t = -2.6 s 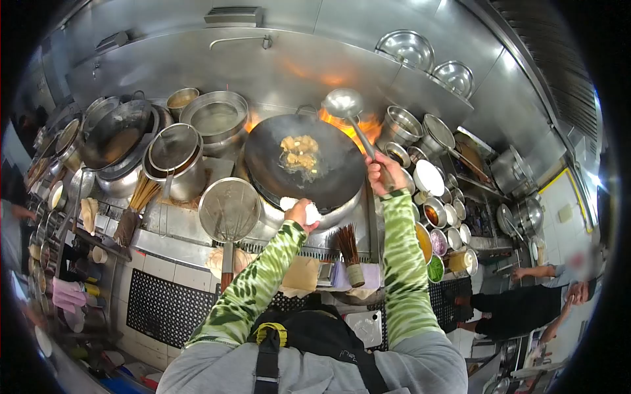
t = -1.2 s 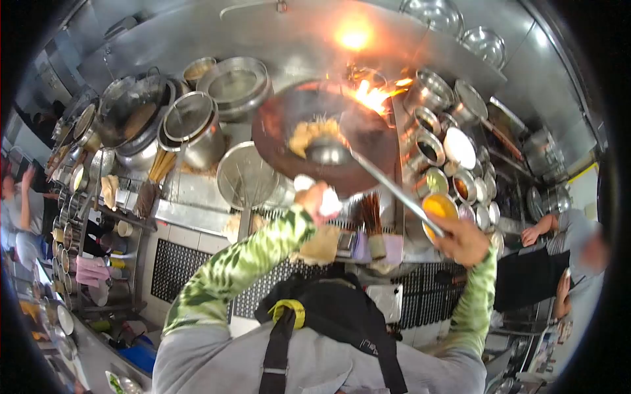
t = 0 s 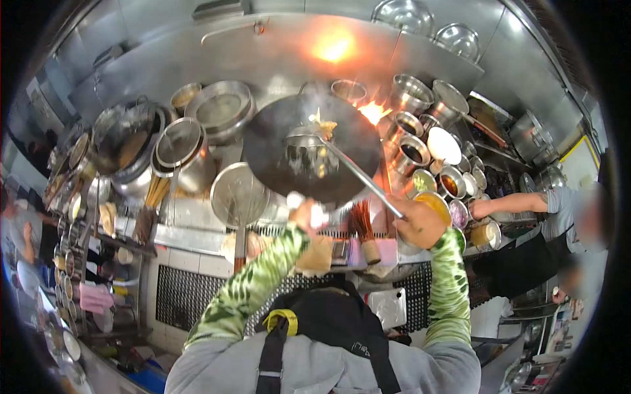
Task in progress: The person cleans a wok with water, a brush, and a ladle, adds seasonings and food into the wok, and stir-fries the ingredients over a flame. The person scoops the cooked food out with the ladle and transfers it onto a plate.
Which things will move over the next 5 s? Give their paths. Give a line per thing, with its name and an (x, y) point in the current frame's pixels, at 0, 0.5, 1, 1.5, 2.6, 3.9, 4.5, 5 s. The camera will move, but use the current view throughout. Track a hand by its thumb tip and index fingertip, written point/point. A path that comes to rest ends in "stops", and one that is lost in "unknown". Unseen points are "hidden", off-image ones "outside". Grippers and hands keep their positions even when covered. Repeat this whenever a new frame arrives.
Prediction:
black wok: (312, 151) (309, 151) (297, 152) (307, 168) (279, 153) (312, 138) (252, 298) hidden
long steel ladle: (338, 155) (339, 157) (403, 116) (315, 176) (299, 177) (325, 151) (173, 373) outside
white cloth: (310, 209) (313, 218) (307, 199) (292, 226) (279, 214) (306, 187) (224, 358) (178, 393)
golden stir-fried food pieces: (321, 126) (309, 126) (300, 129) (291, 151) (276, 149) (294, 130) (151, 387) outside
left hand: (314, 199)/(316, 198) (318, 207)/(322, 208) (311, 189)/(315, 193) (296, 211)/(299, 215) (286, 209)/(287, 214) (311, 176)/(316, 186) (236, 358)/(237, 354) (179, 390)/(175, 387)
right hand: (399, 221)/(389, 196) (396, 225)/(386, 196) (450, 180)/(438, 152) (357, 190)/(345, 198) (362, 229)/(343, 218) (389, 202)/(368, 185) (228, 353)/(211, 350) (119, 393)/(119, 391)

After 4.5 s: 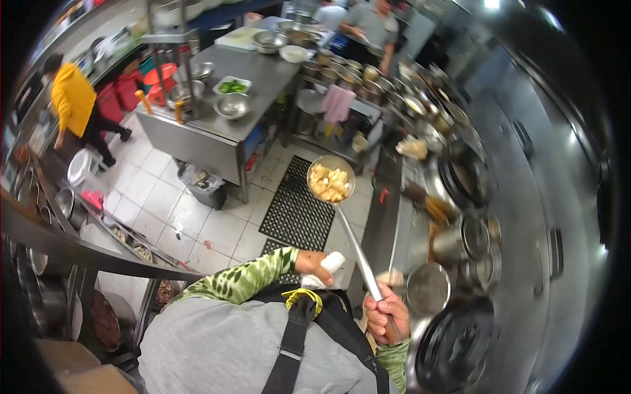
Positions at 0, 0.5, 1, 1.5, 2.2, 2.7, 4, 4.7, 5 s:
long steel ladle: (345, 222) (273, 93) (272, 62) (264, 59) (252, 57) (248, 72) (258, 66) (251, 67) (249, 70)
white cloth: (327, 268) (268, 180) (239, 199) (251, 230) (222, 132) (213, 125) (252, 128) (259, 116) (261, 122)
golden stir-fried food pieces: (330, 182) (251, 73) (248, 64) (237, 72) (236, 75) (236, 75) (235, 89) (243, 84) (241, 86)
left hand: (331, 284)/(328, 281) (277, 186)/(276, 180) (249, 194)/(235, 200) (257, 221)/(252, 235) (228, 124)/(222, 130) (222, 119)/(210, 128) (252, 120)/(247, 126) (262, 109)/(254, 115) (264, 115)/(254, 121)
right hand: (384, 304)/(372, 279) (319, 125)/(307, 118) (299, 74)/(290, 74) (299, 65)/(289, 65) (300, 89)/(290, 74) (303, 72)/(290, 65) (302, 64)/(293, 58) (291, 50)/(282, 50) (290, 53)/(281, 51)

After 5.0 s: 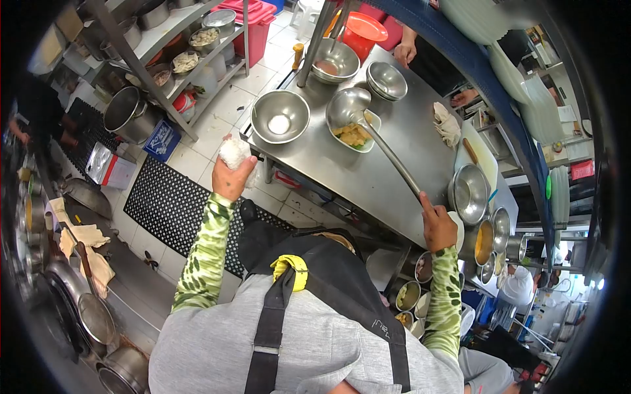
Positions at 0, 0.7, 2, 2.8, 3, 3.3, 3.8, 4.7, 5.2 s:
long steel ladle: (376, 138) (392, 149) (401, 161) (324, 330) outside (99, 384) (31, 301) (38, 321) (78, 382)
white cloth: (235, 153) (269, 150) (312, 159) (278, 275) (208, 298) (105, 297) (71, 276) (86, 277) (86, 275)
left hand: (250, 157)/(242, 143) (287, 158)/(273, 143) (326, 172)/(317, 152) (260, 284)/(278, 281) (178, 301)/(202, 308) (85, 291)/(97, 307) (63, 268)/(70, 290) (80, 262)/(79, 280) (54, 272)/(56, 287)
right hand: (427, 216)/(424, 195) (419, 231)/(424, 210) (390, 260)/(401, 241) (187, 312)/(221, 316) (125, 314)/(161, 330) (51, 283)/(71, 309) (30, 251)/(35, 264) (38, 309)/(38, 307) (69, 360)/(72, 365)

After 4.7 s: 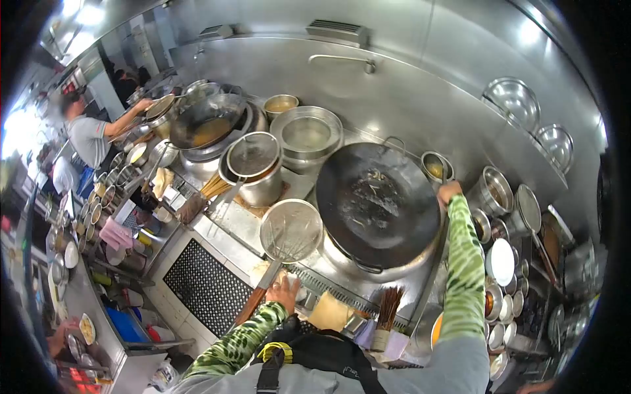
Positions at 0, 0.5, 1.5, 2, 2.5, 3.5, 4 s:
long steel ladle: (441, 175) (335, 123) (314, 142) (350, 242) (315, 135) (394, 245) (458, 265)
dark bamboo wok brush: (386, 316) (386, 316) (386, 316) (386, 316) hidden hidden (373, 311)
left hand: (291, 301)/(297, 279) (278, 295)/(277, 274) (276, 308)/(283, 292) (299, 329)/(310, 316) (247, 308)/(249, 294) (378, 367)/(385, 358) (362, 310)/(368, 306)
right hand: (441, 195)/(441, 198) (351, 149)/(349, 144) (349, 148)/(341, 157) (362, 310)/(367, 289) (321, 168)/(323, 166) (375, 283)/(372, 280) (426, 323)/(433, 303)

